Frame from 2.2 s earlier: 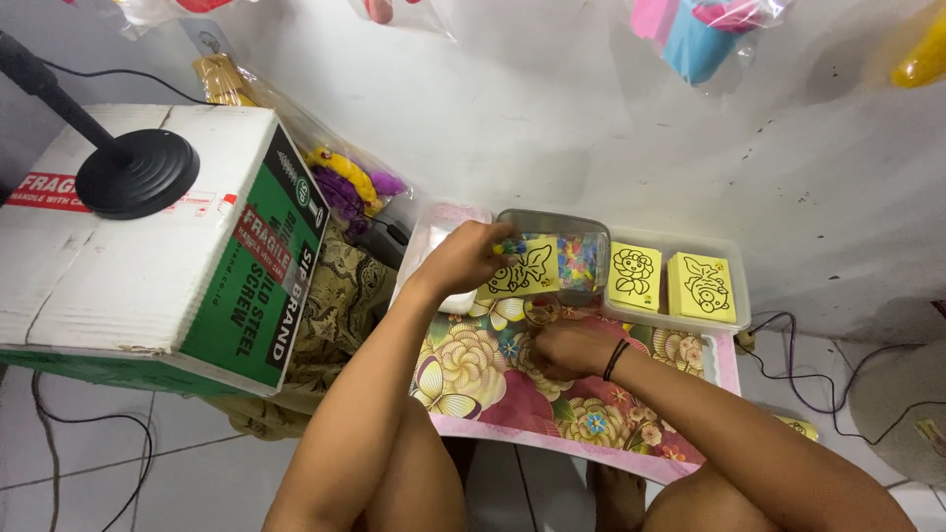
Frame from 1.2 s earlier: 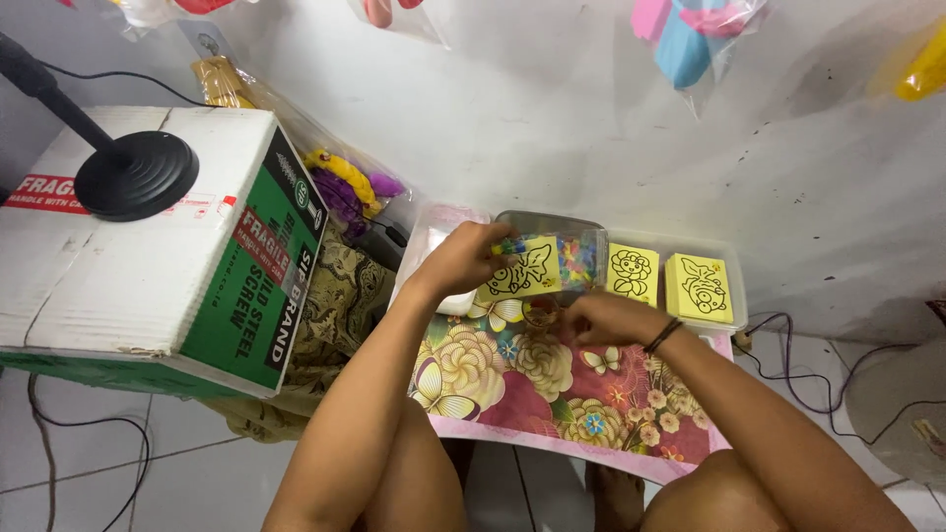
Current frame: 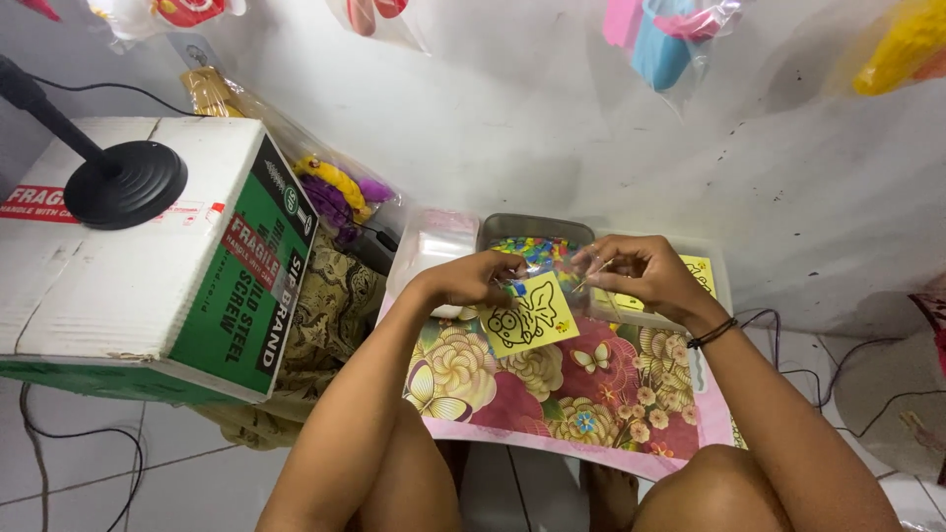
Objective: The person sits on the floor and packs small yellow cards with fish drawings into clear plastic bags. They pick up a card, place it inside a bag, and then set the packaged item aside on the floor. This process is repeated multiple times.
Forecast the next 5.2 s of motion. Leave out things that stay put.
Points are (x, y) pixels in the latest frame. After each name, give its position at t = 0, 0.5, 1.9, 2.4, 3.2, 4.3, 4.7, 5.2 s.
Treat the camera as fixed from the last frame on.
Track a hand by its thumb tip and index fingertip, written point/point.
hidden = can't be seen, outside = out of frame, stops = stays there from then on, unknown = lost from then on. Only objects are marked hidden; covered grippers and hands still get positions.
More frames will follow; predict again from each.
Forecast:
clear bag with yellow fish card and colored pieces: (529, 313) (526, 310) (538, 325) (539, 326) (548, 307) (543, 301) (545, 293) (551, 296)
left hand: (513, 303)/(516, 290) (509, 302)/(513, 288) (518, 315)/(524, 298) (515, 318)/(523, 300) (523, 304)/(535, 285) (541, 283)/(538, 265) (523, 272)/(524, 262) (528, 273)/(531, 262)
right hand: (593, 282)/(591, 275) (600, 264)/(598, 260) (580, 305)/(584, 300) (572, 304)/(575, 303) (626, 225)/(600, 235) (569, 282)/(579, 200) (579, 274)/(592, 198) (581, 273)/(600, 193)

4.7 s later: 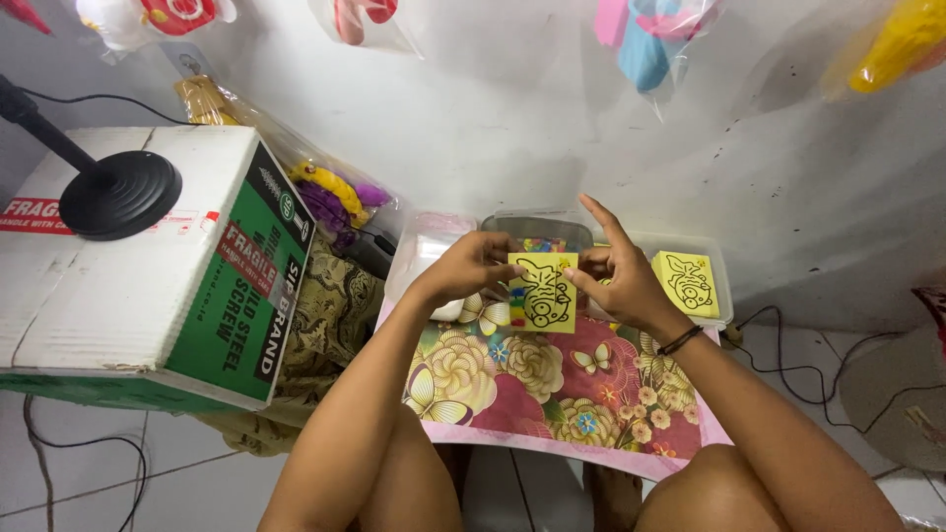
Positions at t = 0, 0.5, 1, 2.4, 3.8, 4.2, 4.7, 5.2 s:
clear bag with yellow fish card and colored pieces: (542, 293) (549, 295) (550, 275) (556, 256) (551, 259) (548, 273) (559, 289) (556, 286)
left hand: (519, 272)/(521, 262) (525, 273)/(528, 262) (525, 296)/(540, 257) (523, 295)/(542, 236) (512, 234)/(521, 223) (516, 235)/(515, 237) (527, 267)/(529, 257) (525, 265)/(528, 255)
right hand: (576, 274)/(588, 197) (578, 272)/(596, 192) (581, 259)/(612, 180) (574, 264)/(596, 182) (588, 249)/(582, 227) (587, 240)/(588, 245) (590, 236)/(588, 262) (574, 270)/(586, 200)

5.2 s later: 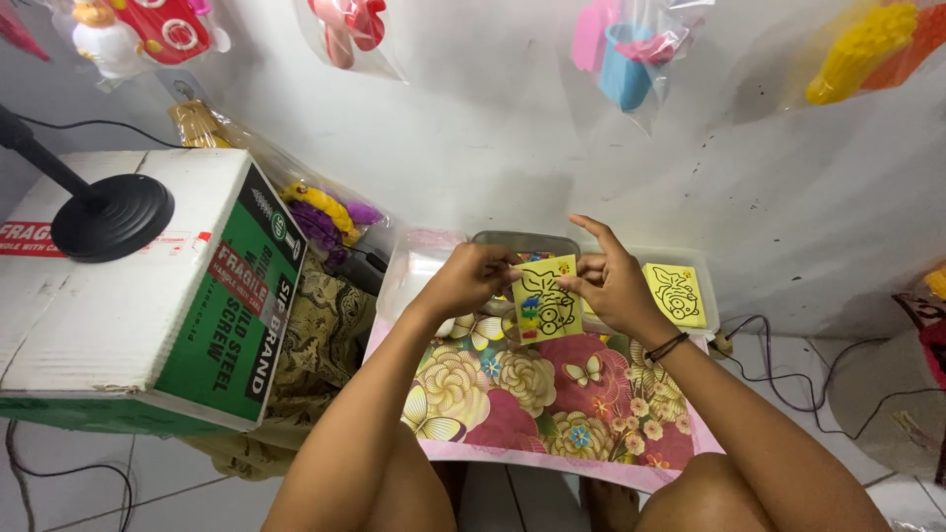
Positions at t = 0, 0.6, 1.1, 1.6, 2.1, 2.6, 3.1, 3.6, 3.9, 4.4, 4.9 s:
clear bag with yellow fish card and colored pieces: (547, 297) (538, 305) (544, 293) (558, 288) (660, 257) (801, 338) (849, 418) (806, 465) (769, 461) (749, 473) (743, 479)
left hand: (516, 278)/(519, 268) (517, 283)/(520, 273) (515, 271)/(520, 261) (511, 267)/(527, 254) (509, 276)/(528, 262) (545, 296)/(559, 280) (494, 307)/(524, 287) (460, 289)/(466, 282) (456, 295)/(462, 287) (451, 301)/(464, 298) (465, 306)/(489, 297)
right hand: (563, 281)/(573, 214) (556, 297)/(560, 222) (563, 285)/(575, 216) (577, 281)/(588, 214) (681, 251)/(711, 194) (825, 340)/(877, 303) (877, 427)/(923, 416) (828, 474)/(845, 476) (782, 466)/(792, 468) (775, 482)/(791, 479) (738, 497)/(743, 476)

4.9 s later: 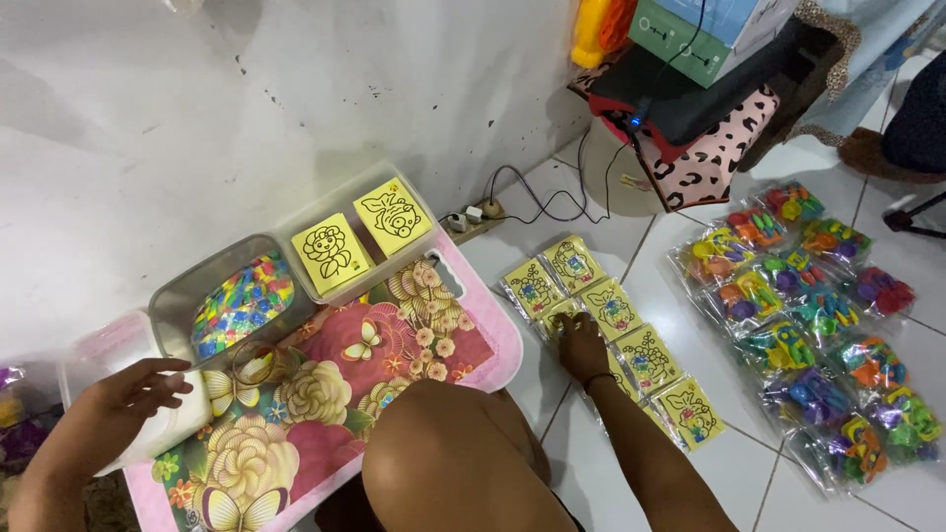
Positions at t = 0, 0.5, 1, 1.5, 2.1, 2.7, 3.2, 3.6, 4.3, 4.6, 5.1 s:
clear plastic bag: hidden hidden hidden hidden (200, 359) (66, 392) (125, 335) (121, 371) (168, 370) (176, 371) (181, 372)
left hand: (147, 408)/(181, 373) (153, 385)/(183, 369) (146, 374)/(156, 357) (215, 368)/(224, 359) (214, 354)/(212, 355) (29, 398)/(38, 380) (126, 420)/(97, 382) (120, 408)/(93, 342) (159, 354)/(158, 353) (175, 357)/(175, 352) (171, 360)/(190, 365)
right hand: (562, 338)/(558, 318) (557, 335)/(559, 311) (476, 229)/(464, 201) (327, 406)/(326, 399) (348, 392)/(354, 379) (169, 395)/(204, 341) (163, 328)/(167, 323) (139, 357)/(141, 352) (186, 304)/(180, 293) (186, 332)/(186, 330) (171, 333)/(201, 354)

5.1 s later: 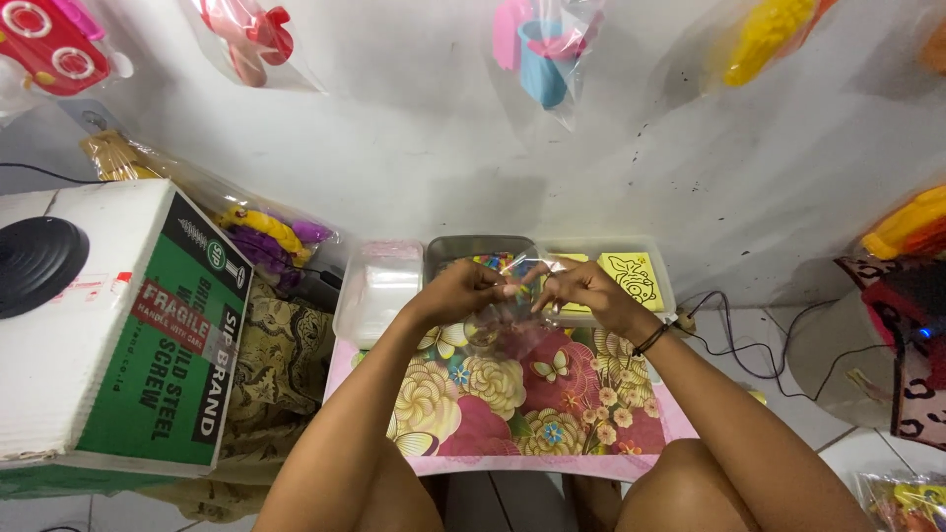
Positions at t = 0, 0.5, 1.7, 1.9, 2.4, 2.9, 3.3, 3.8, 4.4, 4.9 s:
yellow fish card: (631, 279) (631, 279) (631, 279) (633, 281) (588, 287) (568, 281) (563, 280) (559, 293) (553, 300) (538, 317)
clear plastic bag: (514, 307) (508, 305) (504, 310) (503, 309) (504, 309) (503, 316) (498, 322) (498, 331) stops
left hand: (510, 295)/(507, 304) (507, 293)/(499, 302) (489, 302)/(480, 304) (487, 302)/(478, 303) (482, 303)/(472, 304) (480, 307)/(468, 304) (481, 304)/(468, 308) (486, 322)/(473, 329) (479, 313)/(468, 320) (486, 318)/(474, 326)
right hand: (548, 281)/(535, 304) (585, 252)/(553, 265) (608, 308)/(618, 294) (615, 299)/(623, 272) (609, 266)/(586, 268) (586, 269)/(585, 227) (584, 256)/(583, 234) (571, 266)/(568, 243) (573, 275)/(573, 222) (559, 289)/(552, 240)

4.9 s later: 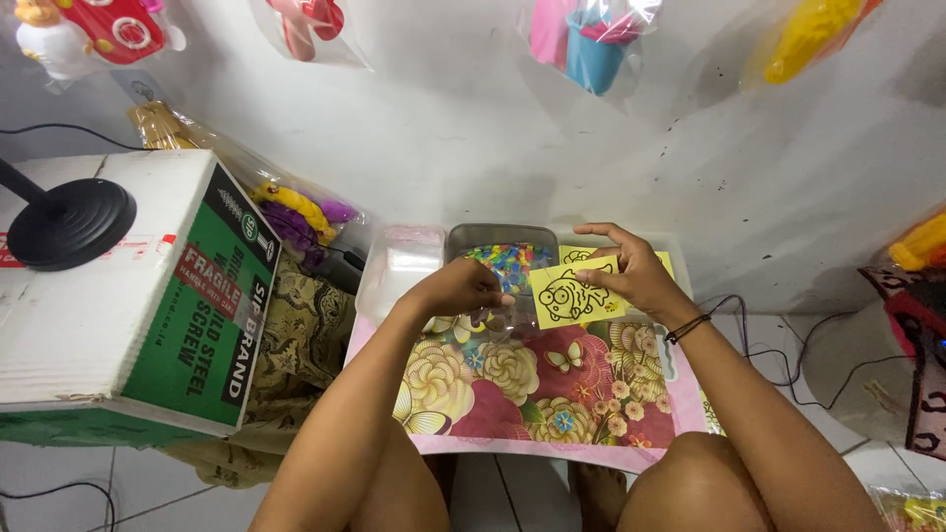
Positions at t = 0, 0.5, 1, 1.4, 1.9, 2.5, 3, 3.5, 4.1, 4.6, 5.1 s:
yellow fish card: (576, 293) (559, 306) (558, 304) (560, 297) (558, 292) (549, 294) (540, 297) (531, 303) (522, 307) (521, 302) (492, 280)
clear plastic bag: (511, 319) (515, 316) (514, 313) (514, 311) (520, 304) (534, 297) (537, 298) (535, 301) (531, 304) (528, 301) (502, 278)
left hand: (506, 303)/(493, 311) (519, 306)/(508, 309) (517, 303)/(510, 305) (521, 298)/(509, 305) (511, 296)/(508, 293) (506, 294)/(505, 293) (504, 296)/(508, 288) (507, 297)/(508, 290) (511, 295)/(510, 292) (511, 293)/(510, 286) (481, 271)/(481, 261)
right hand: (581, 279)/(577, 230) (569, 293)/(557, 242) (577, 303)/(581, 288) (565, 297)/(578, 299) (561, 297)/(571, 288) (566, 300)/(574, 296) (565, 299)/(585, 303) (564, 299)/(577, 295) (562, 300)/(562, 292) (558, 304)/(558, 292) (562, 313)/(548, 292)

